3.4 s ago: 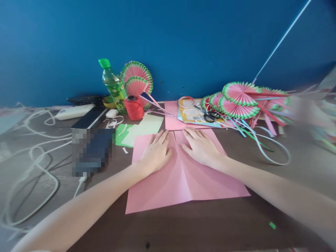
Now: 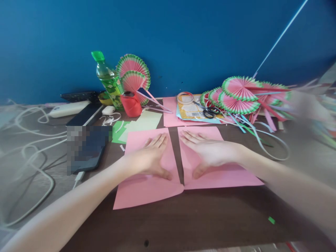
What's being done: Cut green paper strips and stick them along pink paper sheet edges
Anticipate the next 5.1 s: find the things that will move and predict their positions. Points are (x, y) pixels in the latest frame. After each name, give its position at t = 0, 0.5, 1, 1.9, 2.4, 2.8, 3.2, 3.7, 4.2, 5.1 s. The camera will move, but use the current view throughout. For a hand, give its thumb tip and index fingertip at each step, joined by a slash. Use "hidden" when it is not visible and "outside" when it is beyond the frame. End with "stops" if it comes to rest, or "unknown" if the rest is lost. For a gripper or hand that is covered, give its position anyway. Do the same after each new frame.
pink paper half-sheet: (148, 164) (151, 163) (149, 163) (131, 163) (130, 158) (129, 154) stops
pink paper half-sheet: (212, 157) (210, 159) (210, 157) (205, 164) (199, 159) (194, 156) (191, 154) (188, 151) stops
bright green paper sheet: (119, 130) (119, 130) (119, 130) (119, 130) (119, 130) (119, 130) (119, 130) hidden hidden (123, 122)
left hand: (172, 179)/(168, 137) (177, 178)/(174, 143) (172, 193)/(174, 144) (158, 148)/(157, 146) (157, 144)/(157, 133) (153, 142)/(161, 134) (165, 145)/(168, 139) (129, 119)/(134, 120) (120, 126)/(123, 121) (122, 125)/(121, 124)
right hand: (193, 177)/(180, 135) (192, 178)/(179, 141) (200, 190)/(180, 143) (187, 187)/(170, 157) (182, 166)/(173, 142) (185, 169)/(170, 142) unknown

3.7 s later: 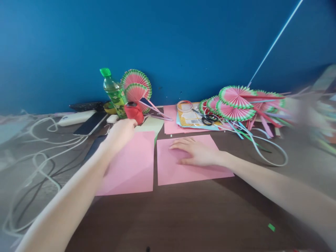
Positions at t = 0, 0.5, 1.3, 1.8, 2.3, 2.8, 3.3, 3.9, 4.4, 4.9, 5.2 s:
bright green paper sheet: hidden hidden (127, 131) (128, 123) (137, 100) (185, 127) (181, 134) (174, 131) (171, 129) (161, 120) (158, 118)
black-handled scissors: (205, 119) (205, 119) (205, 119) (205, 119) (205, 119) (205, 119) (205, 119) (204, 118) (205, 119) (204, 114) (208, 126)
pale green paper sheet: (150, 126) (150, 126) (150, 126) (148, 120) (135, 124) stops
left hand: (133, 127)/(137, 128) (124, 134)/(126, 129) (125, 133)/(125, 132) (124, 121)/(119, 121) (113, 94)/(108, 98) (175, 142)/(175, 147) (172, 130)/(172, 126) (169, 133)/(169, 130) (168, 132)/(167, 128) (158, 128)/(157, 124) (155, 127)/(153, 122)
right hand: (178, 164)/(170, 150) (178, 165)/(169, 150) (178, 165)/(169, 150) (179, 165)/(170, 150) (179, 165)/(170, 150) (184, 132)/(181, 138) (184, 138)/(177, 131) (208, 120)/(207, 118) (212, 123)/(209, 116) (206, 124)/(200, 117) (209, 138)/(208, 135)

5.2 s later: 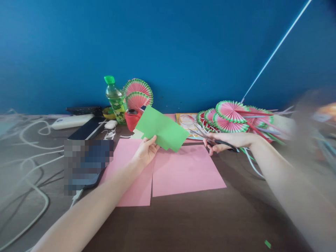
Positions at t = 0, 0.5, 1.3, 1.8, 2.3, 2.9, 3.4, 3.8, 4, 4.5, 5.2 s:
bright green paper sheet: (162, 130) (162, 130) (162, 130) (162, 130) (163, 131) (167, 133) (168, 134) (168, 134) (168, 134) (169, 134) (174, 141)
black-handled scissors: (208, 139) (196, 140) (195, 140) (195, 140) (195, 140) (195, 142) (193, 141) stops
left hand: (156, 137)/(155, 131) (156, 137)/(155, 133) (156, 137)/(155, 133) (157, 137)/(154, 135) (157, 137)/(156, 131) (161, 139)/(161, 134) (163, 140)/(164, 135) (162, 139)/(163, 134) (162, 140)/(164, 133) (163, 140)/(164, 135) (169, 144)/(169, 139)
right hand: (210, 151)/(208, 148) (193, 150)/(197, 148) (192, 150)/(197, 148) (192, 148)/(197, 148) (193, 148)/(199, 148) (191, 151)/(198, 150) (188, 148)/(195, 149) (187, 150)/(194, 149) (187, 150)/(194, 149) (187, 150)/(195, 149) (185, 146)/(194, 148)

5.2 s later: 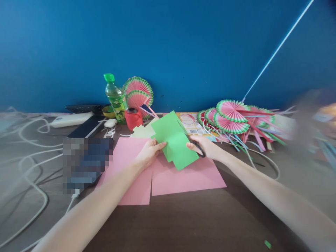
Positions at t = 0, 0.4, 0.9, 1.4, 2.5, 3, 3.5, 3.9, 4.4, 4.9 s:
bright green paper sheet: (174, 140) (173, 140) (173, 140) (176, 144) (178, 146) (178, 147) (169, 134) (158, 127) (159, 126) (164, 128)
black-handled scissors: (192, 141) (192, 143) (191, 143) (191, 141) (191, 141) (191, 141) (193, 138) (200, 150) (194, 152) (189, 152)
left hand: (169, 143)/(169, 138) (169, 143)/(170, 138) (169, 142)/(169, 138) (168, 141)/(170, 140) (171, 143)/(172, 143) (169, 141)/(173, 141) (158, 134)/(163, 133) (148, 133)/(153, 130) (151, 132)/(159, 130) (154, 131)/(160, 131)
right hand: (185, 145)/(194, 147) (184, 145)/(195, 147) (182, 147)/(190, 149) (184, 143)/(194, 147) (182, 143)/(196, 145) (182, 143)/(196, 145) (188, 136)/(192, 146) (198, 154)/(193, 157) (191, 159)/(190, 164) (184, 159)/(187, 163)

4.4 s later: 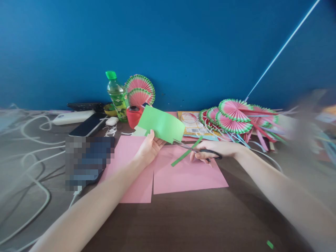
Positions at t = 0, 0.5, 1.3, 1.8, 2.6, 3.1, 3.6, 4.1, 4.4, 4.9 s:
bright green paper sheet: (161, 125) (166, 126) (168, 128) (169, 128) (168, 128) (171, 129) (165, 123) (160, 122) (164, 123) (168, 125)
black-handled scissors: (196, 150) (191, 150) (190, 151) (190, 151) (190, 151) (199, 150) (202, 150) (186, 149) stops
left hand: (153, 130)/(161, 128) (155, 130)/(162, 129) (161, 133)/(166, 133) (161, 133)/(165, 133) (161, 133)/(164, 132) (163, 136)/(162, 132) (158, 133)/(156, 132) (160, 132)/(159, 131) (164, 134)/(159, 135) (166, 136)/(163, 134)
right hand: (194, 158)/(191, 162) (186, 158)/(189, 162) (187, 160)/(191, 162) (188, 160)/(195, 162) (188, 162)/(194, 162) (198, 160)/(202, 160) (201, 159)/(204, 162) (180, 156)/(184, 160) (180, 148)/(176, 155) (179, 150)/(180, 159)

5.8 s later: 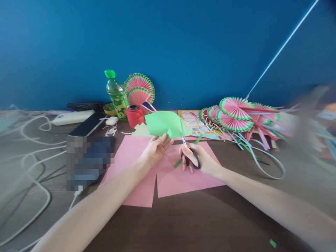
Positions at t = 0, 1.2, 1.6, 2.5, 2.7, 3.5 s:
black-handled scissors: (186, 147) (193, 146) (205, 130) stops
long green paper strip: (179, 162) (179, 162) (179, 162) (191, 155) (190, 157) (185, 166)
left hand: (166, 136)/(163, 134) (153, 130)/(150, 127) (154, 131)/(149, 122) (174, 154)/(172, 145) (174, 150)/(173, 146) (168, 147)/(173, 146)
right hand: (180, 149)/(180, 155) (186, 156)/(186, 151) (209, 137)/(203, 128) (199, 138)/(202, 137) (199, 141)/(205, 141) (182, 154)/(174, 155)

